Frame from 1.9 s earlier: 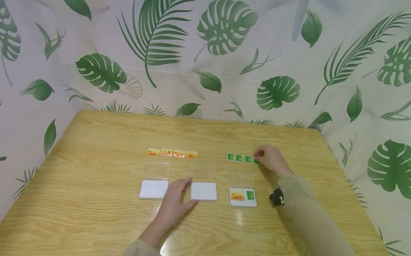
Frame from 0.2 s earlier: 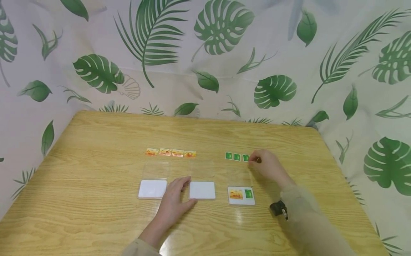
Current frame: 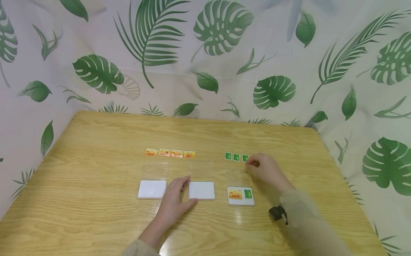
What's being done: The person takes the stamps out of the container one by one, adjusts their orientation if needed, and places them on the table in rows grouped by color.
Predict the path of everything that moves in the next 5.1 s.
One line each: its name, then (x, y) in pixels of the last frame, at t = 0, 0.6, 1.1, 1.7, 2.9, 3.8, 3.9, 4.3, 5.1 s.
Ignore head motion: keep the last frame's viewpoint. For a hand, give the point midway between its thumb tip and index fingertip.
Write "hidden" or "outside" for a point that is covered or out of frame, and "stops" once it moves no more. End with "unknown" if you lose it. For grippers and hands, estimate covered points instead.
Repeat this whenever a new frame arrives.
orange and yellow stamp: (235, 194) (235, 194) (235, 194) (235, 194) (237, 191) (237, 191) (237, 190) (237, 190) (235, 167)
left hand: (201, 183) (223, 183) (237, 186) stops
right hand: (250, 163) (250, 170) (244, 177) (241, 185) (241, 184) (242, 184) (242, 183) (243, 184) (243, 164)

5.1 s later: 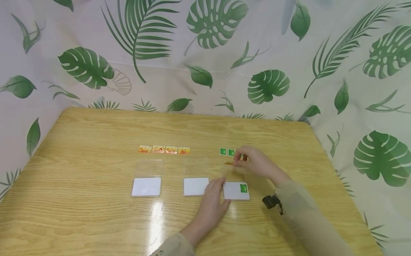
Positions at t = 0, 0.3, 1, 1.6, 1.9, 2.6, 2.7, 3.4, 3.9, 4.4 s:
orange and yellow stamp: (231, 163) (224, 151) (205, 148) (198, 149) stops
right hand: (238, 160) (231, 149) (211, 144) (206, 145) (205, 146) (205, 147) (205, 147) (204, 147) (205, 146) (218, 152)

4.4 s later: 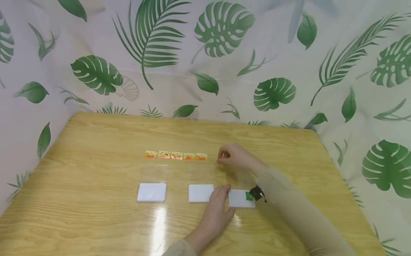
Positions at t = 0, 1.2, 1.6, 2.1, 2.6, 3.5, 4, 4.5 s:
green stamp: (249, 196) (250, 196) (251, 196) (255, 190) (264, 162) stops
right hand: (224, 158) (254, 189) (254, 189) (257, 181) (265, 157) stops

